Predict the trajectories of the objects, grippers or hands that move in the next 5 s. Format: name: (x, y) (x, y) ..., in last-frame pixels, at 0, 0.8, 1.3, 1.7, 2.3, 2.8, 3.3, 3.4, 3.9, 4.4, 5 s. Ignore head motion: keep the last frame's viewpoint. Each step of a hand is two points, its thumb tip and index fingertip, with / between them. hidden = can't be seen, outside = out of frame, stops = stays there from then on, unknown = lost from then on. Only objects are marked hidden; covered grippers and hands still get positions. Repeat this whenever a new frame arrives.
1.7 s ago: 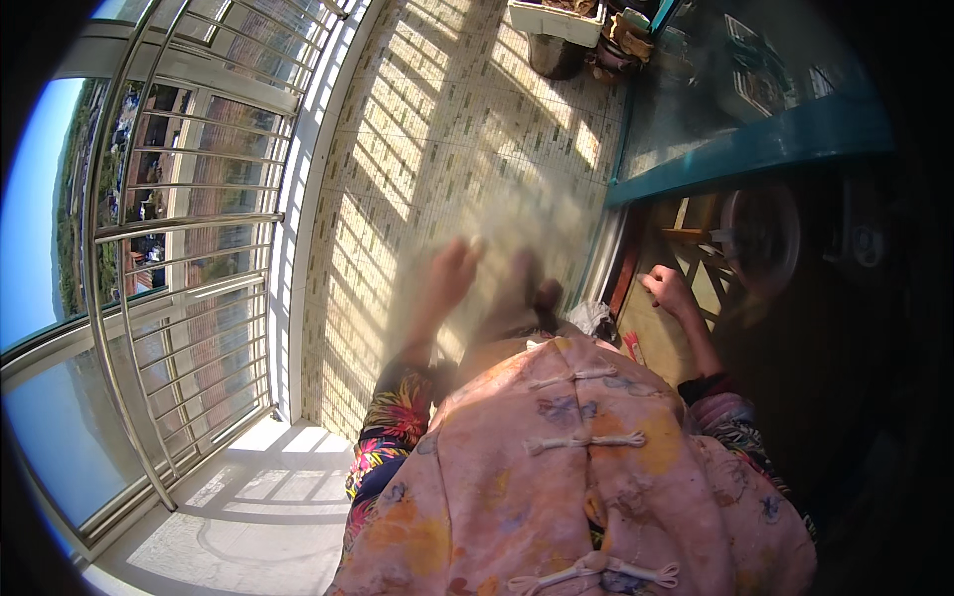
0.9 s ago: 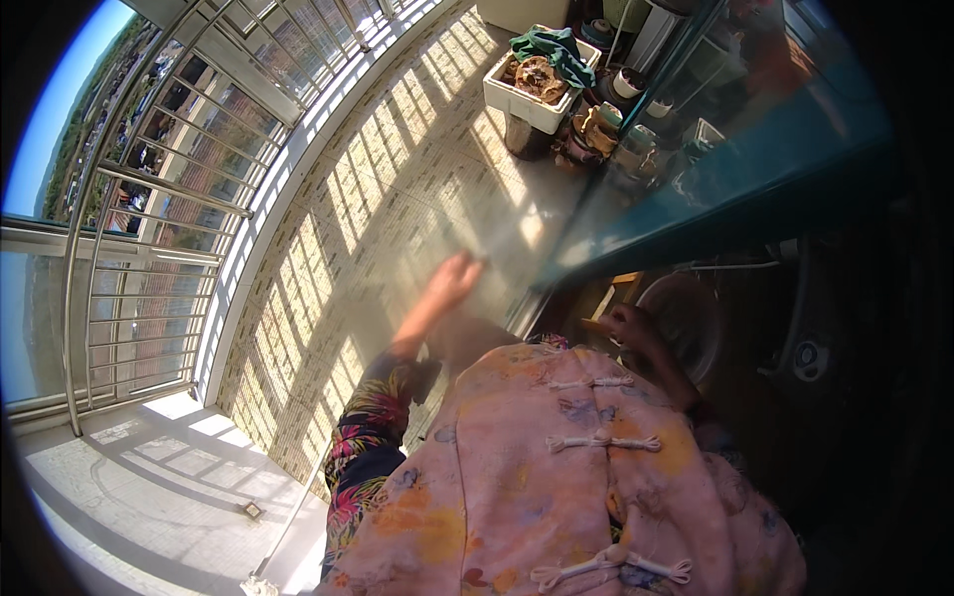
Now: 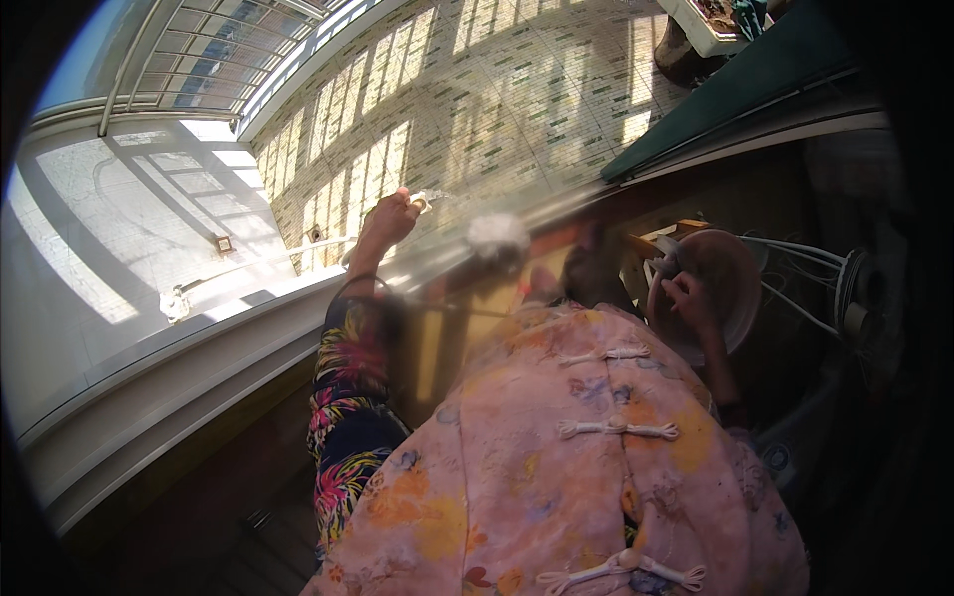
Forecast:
white hose with spray nozzle: (417, 203) (439, 158) (437, 179) (425, 186) (435, 102) (403, 160) (344, 200) (341, 202) (342, 182) (370, 200) (363, 198)
left hand: (421, 201)/(407, 209) (445, 154)/(430, 168) (444, 178)/(432, 191) (428, 184)/(415, 191) (438, 103)/(424, 111) (407, 157)/(394, 168) (345, 201)/(345, 211) (341, 199)/(340, 212) (346, 179)/(341, 191) (369, 198)/(366, 214) (363, 201)/(362, 215)
right hand: (667, 282)/(671, 290) (682, 231)/(686, 241) (663, 217)/(671, 228) (662, 223)/(670, 235) (680, 223)/(686, 238) (675, 212)/(679, 225) (659, 214)/(666, 224) (658, 216)/(664, 227) (657, 221)/(662, 233) (660, 236)/(666, 247) (656, 235)/(664, 247)

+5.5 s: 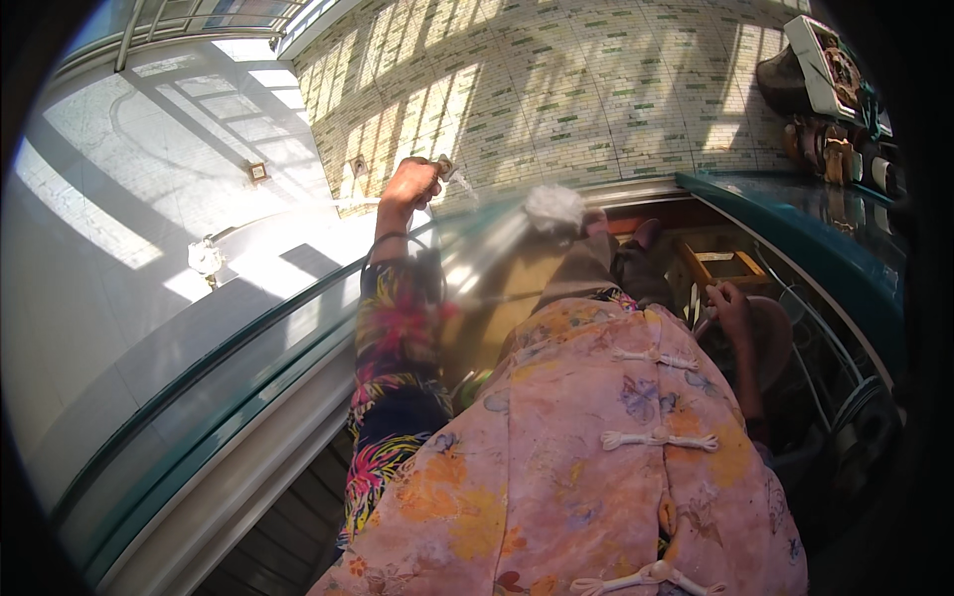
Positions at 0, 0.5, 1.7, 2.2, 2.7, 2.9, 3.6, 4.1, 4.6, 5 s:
white hose with spray nozzle: (441, 167) (430, 175) (529, 138) (525, 153) (676, 124) (659, 133) (635, 157) (442, 149) (426, 171) (428, 172)
left hand: (441, 166)/(438, 179) (436, 174)/(423, 186) (532, 137)/(522, 151) (518, 166)/(533, 159) (670, 125)/(667, 141) (657, 131)/(649, 147) (636, 165)/(620, 169) (447, 156)/(442, 153) (427, 170)/(415, 175) (427, 169)/(416, 177)
right hand: (709, 286)/(713, 299) (708, 287)/(713, 300) (716, 287)/(720, 298) (715, 289)/(719, 300) (725, 301)/(728, 311) (725, 302)/(728, 313) (727, 304)/(728, 314) (727, 284)/(728, 293) (722, 275)/(725, 285) (720, 274)/(724, 286)

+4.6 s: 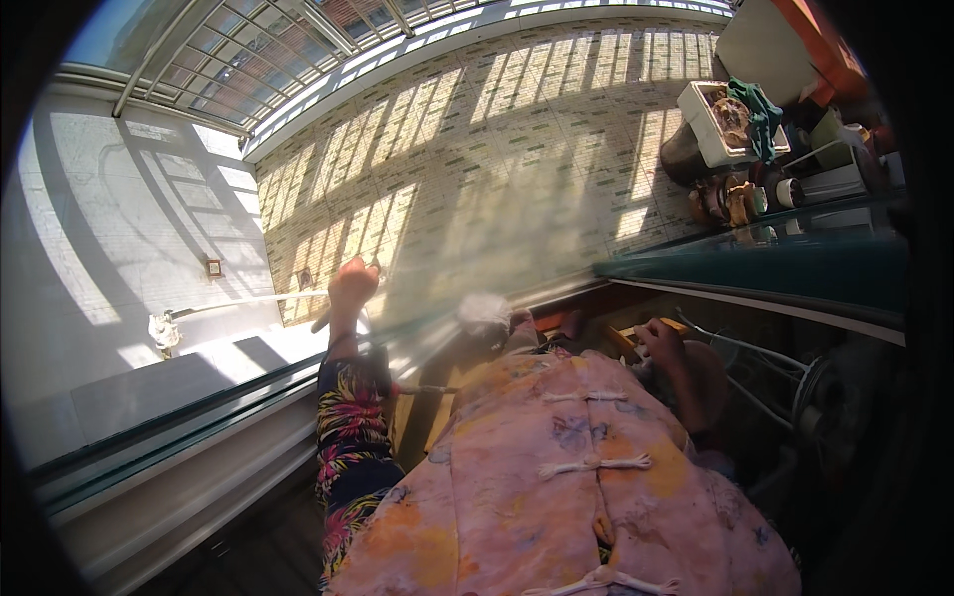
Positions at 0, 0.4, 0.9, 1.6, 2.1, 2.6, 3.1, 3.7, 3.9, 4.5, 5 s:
white hose with spray nozzle: (371, 268) (373, 269) (436, 240) (387, 272) (326, 293) (313, 291) (353, 198) (305, 258) (334, 277) (341, 215) (354, 211)
left hand: (372, 267)/(362, 272) (372, 266)/(362, 274) (438, 244)/(423, 246) (386, 274)/(374, 281) (341, 291)/(329, 295) (323, 288)/(314, 295) (351, 200)/(352, 217) (312, 251)/(312, 265) (346, 262)/(345, 268) (363, 203)/(357, 214) (367, 198)/(365, 203)
right hand: (636, 329)/(642, 337) (634, 328)/(641, 338) (634, 319)/(642, 327) (641, 318)/(649, 327) (637, 318)/(644, 326) (609, 286)/(617, 295) (557, 218)/(569, 228) (361, 188)/(379, 207) (330, 242)/(355, 260) (351, 208)/(356, 225) (327, 200)/(349, 206)

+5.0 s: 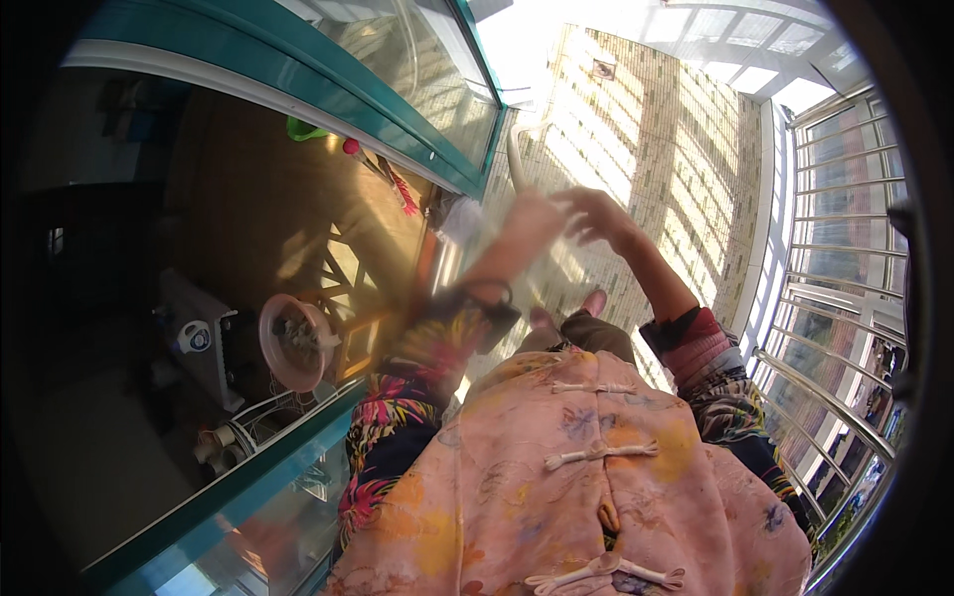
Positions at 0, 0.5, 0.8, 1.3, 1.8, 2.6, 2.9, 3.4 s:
white hose with spray nozzle: (549, 206) (567, 166) (624, 167) (662, 196) (699, 212) (730, 109) (721, 140) (722, 89)
left hand: (550, 228)/(550, 222) (572, 237)/(575, 227) (644, 211)/(634, 216) (669, 180)/(673, 197) (704, 202)/(711, 227) (683, 312)/(683, 317) (649, 424)/(650, 423) (652, 414)/(654, 413)
right hand: (562, 194)/(554, 206) (575, 142)/(566, 150) (649, 131)/(643, 139) (708, 184)/(712, 193) (712, 223)/(703, 218) (738, 110)/(731, 116) (731, 139)/(721, 140) (733, 88)/(721, 92)

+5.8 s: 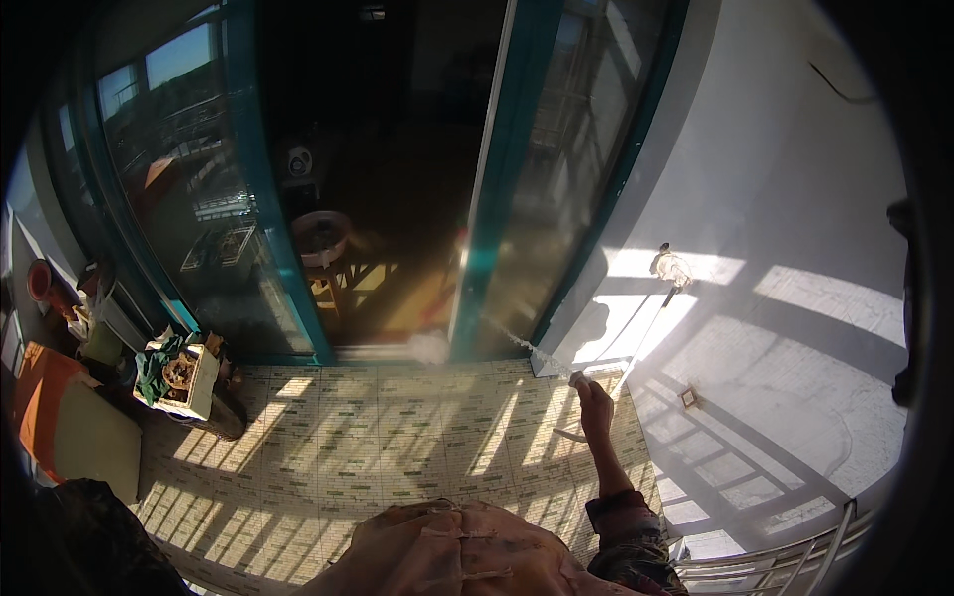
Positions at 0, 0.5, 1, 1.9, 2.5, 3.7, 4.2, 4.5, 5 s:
white hose with spray nozzle: (578, 381) (641, 333) (612, 340) (722, 298) (675, 338) (669, 266) (780, 114) (690, 180) (792, 54)
right hand: (584, 379)/(583, 390) (642, 338)/(632, 348) (617, 342)/(608, 347) (722, 306)/(711, 314) (678, 337)/(668, 347) (675, 266)/(666, 284) (786, 120)/(763, 126) (700, 175)/(684, 194) (797, 55)/(772, 63)

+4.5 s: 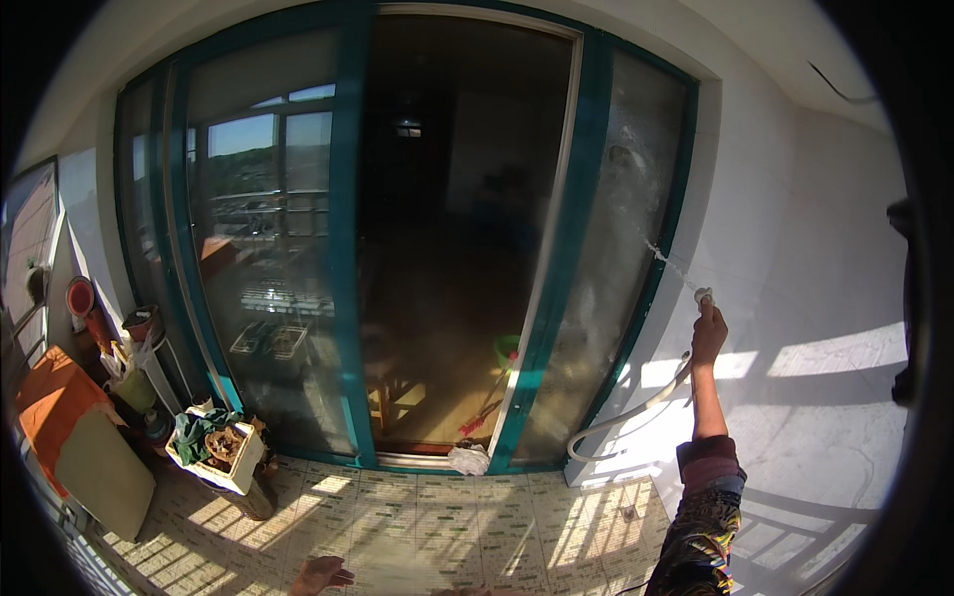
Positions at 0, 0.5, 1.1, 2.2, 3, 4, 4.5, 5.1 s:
white hose with spray nozzle: (704, 299) (768, 192) (770, 235) (831, 239) (844, 251) (823, 230) (822, 211) (830, 197)
left hand: (335, 568)/(340, 559) (307, 572)/(315, 562) (315, 580)/(320, 572) outside/(349, 587) outside outside stops
right hand: (711, 294)/(700, 311) (771, 193)/(755, 203) (777, 232)/(762, 243) (837, 238)/(820, 244) (850, 251)/(832, 260) (830, 231)/(814, 242) (826, 211)/(812, 216) (834, 198)/(820, 203)

